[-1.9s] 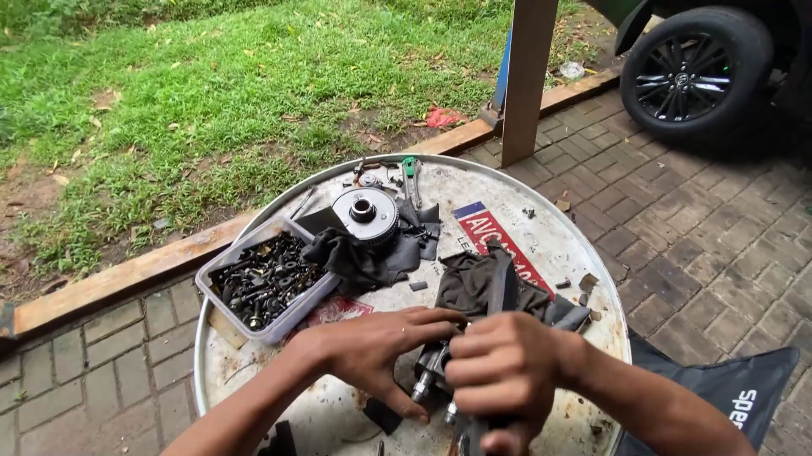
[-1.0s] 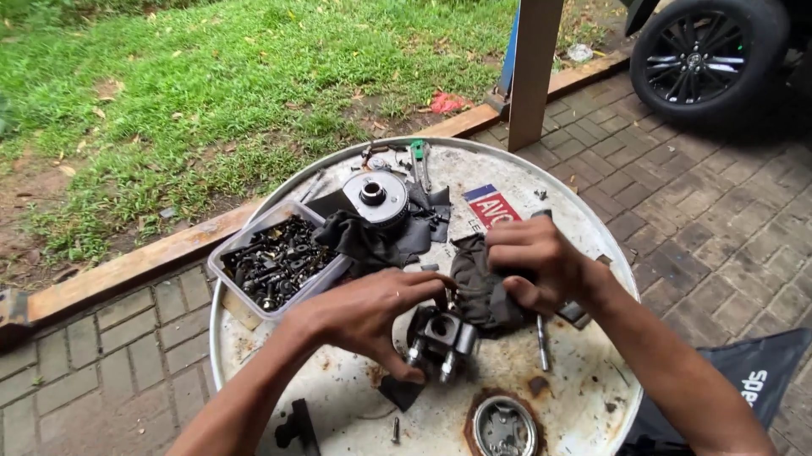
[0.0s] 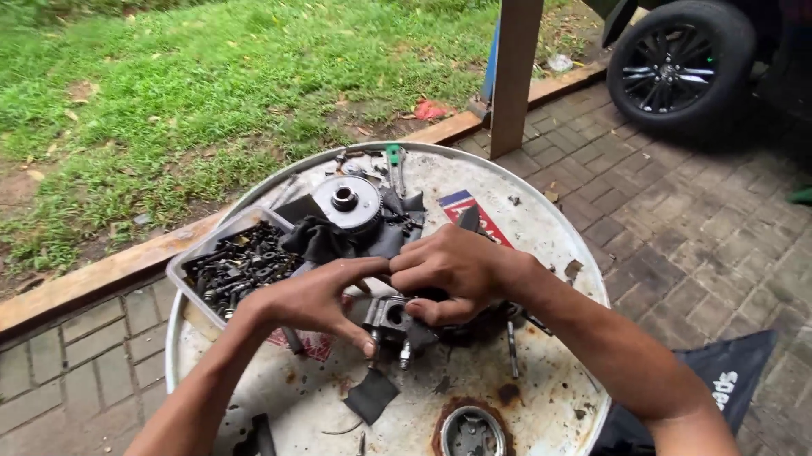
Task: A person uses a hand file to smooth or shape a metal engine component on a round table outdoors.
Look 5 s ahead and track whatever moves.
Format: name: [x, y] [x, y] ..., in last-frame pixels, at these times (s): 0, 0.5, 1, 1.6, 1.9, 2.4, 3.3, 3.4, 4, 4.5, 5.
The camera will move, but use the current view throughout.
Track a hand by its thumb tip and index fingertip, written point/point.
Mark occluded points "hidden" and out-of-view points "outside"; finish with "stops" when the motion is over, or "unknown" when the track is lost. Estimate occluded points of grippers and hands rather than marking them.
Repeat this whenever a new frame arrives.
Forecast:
dark pointed hand file: [445, 279] [439, 311] [442, 308] [441, 263] [439, 294] [441, 287] [432, 318] [438, 294] [442, 273] [440, 286] [439, 300]
left hand: [364, 355]/[396, 268] [379, 343]/[403, 303] [414, 276]/[423, 285] [424, 275]/[441, 281] [411, 282]/[423, 288] [429, 278]/[441, 288] [425, 269]/[437, 271] [415, 270]/[436, 249] [406, 279]/[410, 286] [418, 278]/[422, 284] [413, 286]/[433, 269]
right hand: [406, 308]/[419, 298] [395, 362]/[395, 340] [402, 361]/[417, 335] [406, 304]/[407, 291] [402, 347]/[421, 321] [403, 327]/[415, 313] [400, 389]/[422, 346] [402, 352]/[428, 318] [402, 310]/[429, 293] [395, 322]/[415, 306] [394, 341]/[422, 319]

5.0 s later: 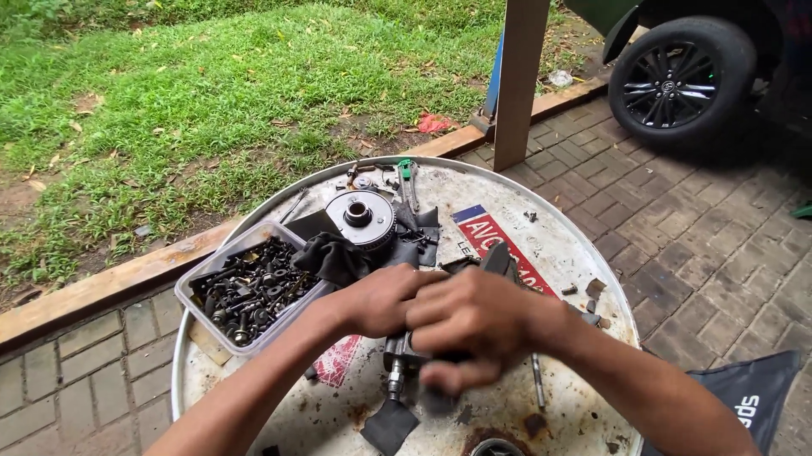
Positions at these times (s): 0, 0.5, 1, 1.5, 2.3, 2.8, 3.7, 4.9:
dark pointed hand file: [468, 329] [466, 335] [465, 347] [468, 338] [464, 329] [462, 345] [468, 318] [456, 335]
left hand: [431, 309]/[451, 290] [434, 307]/[452, 297] [452, 295]/[431, 310] [452, 292]/[445, 302] [435, 309]/[459, 290] [452, 295]/[435, 309] [423, 312]/[409, 318] [435, 306]/[429, 315]
right hand: [422, 376]/[448, 349] [422, 392]/[446, 362] [420, 421]/[442, 381] [428, 416]/[451, 374] [426, 388]/[446, 360] [424, 423]/[448, 382] [416, 369]/[439, 341] [416, 403]/[441, 369]

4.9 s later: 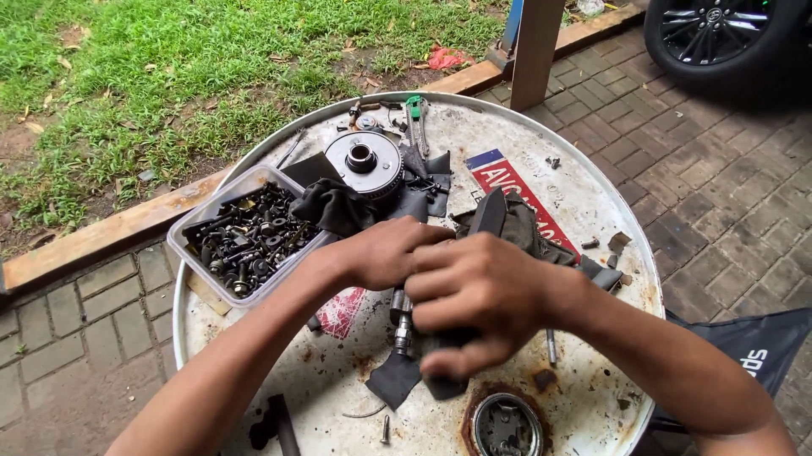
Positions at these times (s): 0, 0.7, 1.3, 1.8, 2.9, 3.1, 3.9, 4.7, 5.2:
dark pointed hand file: [468, 294] [478, 268] [475, 291] [473, 299] [475, 296] [483, 262] [479, 290] [482, 275] [483, 278]
left hand: [444, 258]/[437, 267] [431, 261]/[422, 266] [442, 261]/[435, 269] [451, 256]/[429, 268] [446, 255]/[427, 262] [449, 246]/[421, 258] [437, 260]/[427, 261] [434, 258]/[416, 263] [438, 255]/[452, 250]
right hand: [422, 367]/[450, 329] [428, 314]/[451, 295] [423, 362]/[445, 324] [421, 385]/[447, 340] [437, 369]/[460, 333] [440, 307]/[446, 293] [431, 356]/[452, 326] [438, 366]/[460, 308] [435, 379]/[460, 316]

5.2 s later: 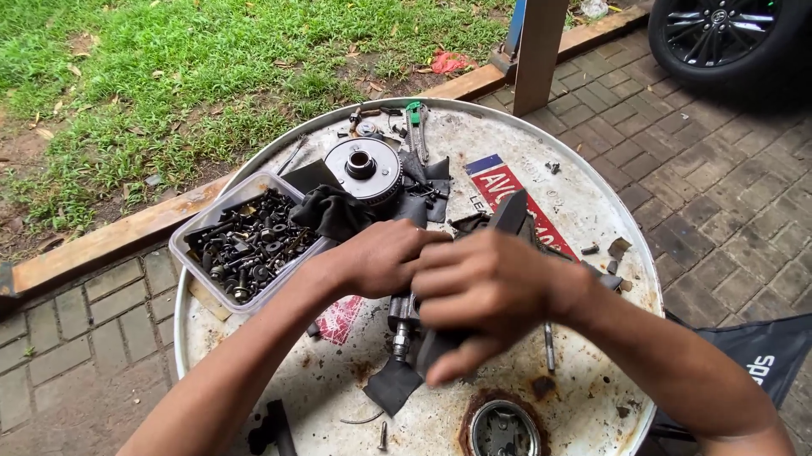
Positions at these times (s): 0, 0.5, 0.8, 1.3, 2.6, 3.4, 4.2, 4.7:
dark pointed hand file: [476, 286] [479, 288] [485, 260] [478, 265] [473, 300] [480, 276] [458, 281] [462, 274]
left hand: [435, 262]/[450, 256] [438, 261]/[450, 254] [430, 260]/[415, 263] [429, 266]/[409, 271] [432, 266]/[423, 268] [426, 262]/[408, 266] [433, 265]/[442, 264] [428, 266]/[412, 269]
right hand: [427, 387]/[453, 323] [424, 388]/[454, 324] [430, 337]/[459, 291] [427, 317]/[444, 287] [424, 386]/[453, 335] [427, 341]/[450, 303] [431, 390]/[447, 323] [428, 368]/[433, 309]

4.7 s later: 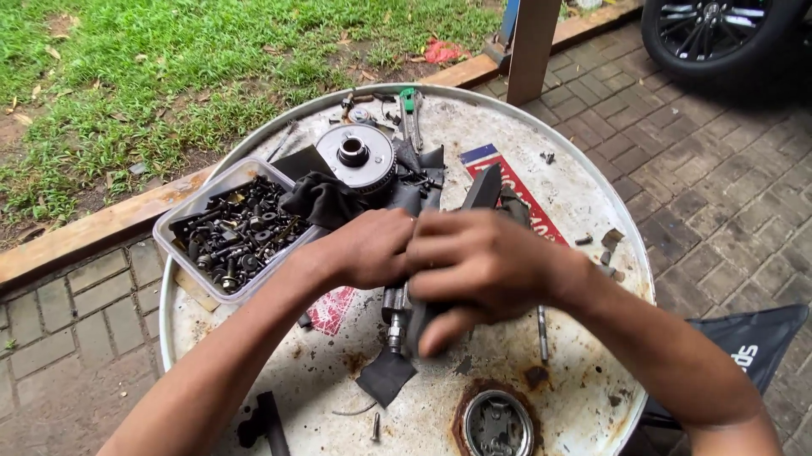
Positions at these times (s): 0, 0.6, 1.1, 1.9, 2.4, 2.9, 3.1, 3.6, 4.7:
dark pointed hand file: [458, 262] [454, 284] [457, 286] [471, 251] [465, 277] [467, 282] [475, 253] stops
left hand: [422, 255]/[406, 258] [429, 258]/[435, 251] [425, 259]/[433, 253] [429, 250]/[414, 252] [438, 247]/[427, 254] [437, 251]/[427, 255] [428, 253]/[406, 257] [426, 236]/[425, 237] [444, 241]/[434, 242]
right hand: [424, 358]/[429, 297] [424, 408]/[435, 331] [419, 409]/[436, 330] [426, 347]/[441, 290] [418, 371]/[443, 312] [423, 378]/[450, 321] [422, 316]/[453, 281] [421, 298]/[455, 270] [425, 282]/[443, 262]

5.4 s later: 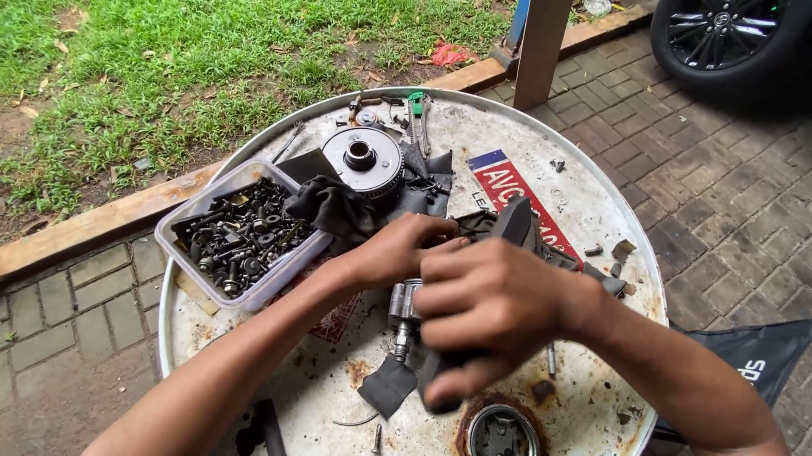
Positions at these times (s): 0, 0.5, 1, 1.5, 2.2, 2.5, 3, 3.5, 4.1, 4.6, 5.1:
dark pointed hand file: [478, 304] [478, 306] [479, 302] [483, 276] [480, 282] [488, 253] [482, 264] [486, 248] [476, 304] [480, 292] [480, 306]
left hand: [467, 246]/[441, 261] [465, 252]/[436, 264] [458, 254]/[442, 262] [438, 254]/[439, 256] [451, 258]/[432, 264] [433, 249]/[436, 251] [457, 249]/[467, 244] [442, 251]/[423, 255] [443, 258]/[439, 257] [443, 259]/[458, 256] [464, 251]/[438, 261]
right hand: [429, 405]/[463, 342] [422, 394]/[456, 340] [427, 383]/[457, 334] [426, 367]/[456, 315] [439, 371]/[456, 316] [436, 331]/[472, 292] [435, 337]/[464, 304] [435, 302]/[458, 279] [428, 387]/[454, 338] [431, 370]/[460, 324] [438, 398]/[469, 338]

